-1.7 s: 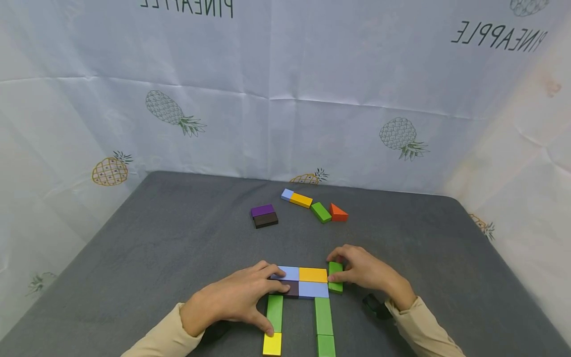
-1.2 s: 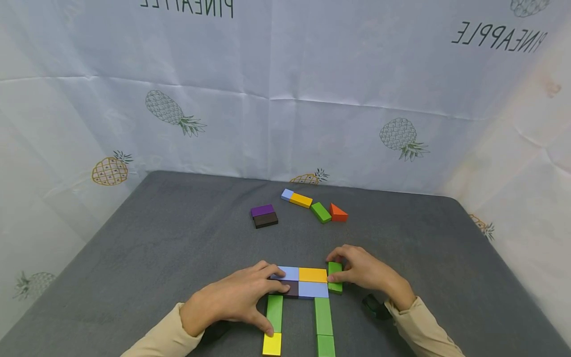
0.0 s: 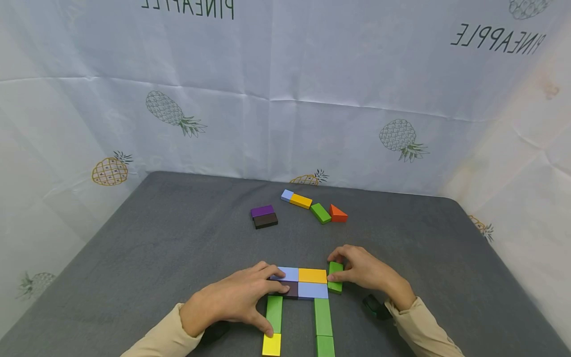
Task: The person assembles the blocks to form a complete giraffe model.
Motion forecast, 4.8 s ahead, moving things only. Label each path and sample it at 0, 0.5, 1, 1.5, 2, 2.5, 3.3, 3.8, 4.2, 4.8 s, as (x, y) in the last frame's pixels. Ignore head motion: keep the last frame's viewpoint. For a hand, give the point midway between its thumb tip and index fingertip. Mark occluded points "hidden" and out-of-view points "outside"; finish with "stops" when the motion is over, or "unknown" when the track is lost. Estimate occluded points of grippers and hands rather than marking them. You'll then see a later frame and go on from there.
green rectangular block: (320, 213) (320, 213) (320, 213) (320, 213) (320, 213) (321, 213) (320, 217) (325, 221) (331, 227) (338, 236)
red triangular block: (337, 213) (337, 213) (337, 213) (337, 213) (332, 203) (331, 199) (335, 205) stops
right hand: (328, 275) (331, 264) (328, 248) (325, 232) (325, 222) (320, 220) (315, 221) (320, 224) (326, 228) (334, 236)

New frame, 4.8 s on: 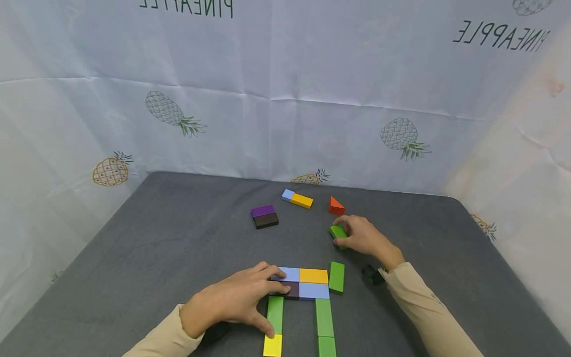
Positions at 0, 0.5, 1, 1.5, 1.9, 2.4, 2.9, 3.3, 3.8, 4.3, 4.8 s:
green rectangular block: (339, 236) (341, 242) (342, 246) (340, 249) stops
right hand: (335, 236) (335, 240) (338, 244) (337, 247) (336, 248) (335, 245) (320, 236) (308, 230) (294, 227) (282, 223) (275, 221)

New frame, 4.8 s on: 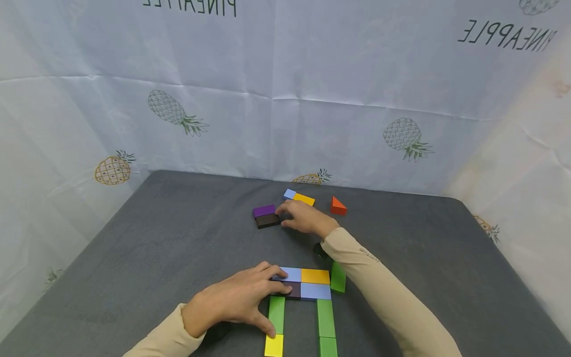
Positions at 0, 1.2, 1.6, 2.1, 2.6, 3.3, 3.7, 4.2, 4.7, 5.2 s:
purple rectangular block: (264, 210) (264, 211) (265, 212) (281, 216) (281, 216) (290, 215) (304, 214) (319, 216) (331, 218) (340, 221)
right hand: (277, 221) (271, 213) (270, 216) (284, 221) (274, 220) (284, 220) (298, 218) (313, 219) (325, 221) (336, 223)

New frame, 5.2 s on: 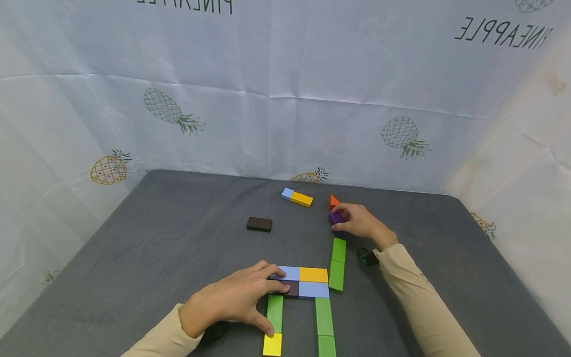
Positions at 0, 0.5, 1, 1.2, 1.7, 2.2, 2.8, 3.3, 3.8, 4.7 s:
right hand: (333, 221) (338, 223) (340, 226) (340, 227) (340, 228) (339, 221) (320, 212) (308, 205) (304, 204) (298, 212)

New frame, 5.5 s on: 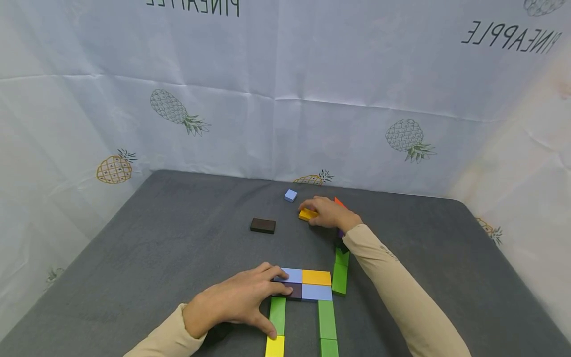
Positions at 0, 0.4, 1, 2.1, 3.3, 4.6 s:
yellow-orange rectangular block: (309, 215) (312, 210) (323, 204) (349, 207) (348, 209) (346, 214)
right hand: (305, 218) (308, 213) (319, 206) (346, 206) stops

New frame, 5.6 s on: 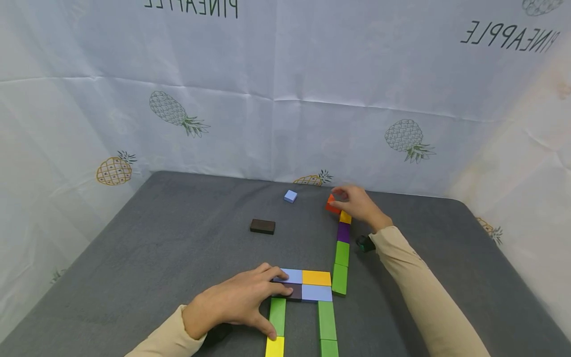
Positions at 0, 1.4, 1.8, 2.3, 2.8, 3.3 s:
small light blue square block: (291, 196) (291, 196) (290, 198) (292, 202) (297, 205) (306, 198)
right hand: (332, 199) (293, 201) (287, 202) (288, 206) (292, 205) (301, 198)

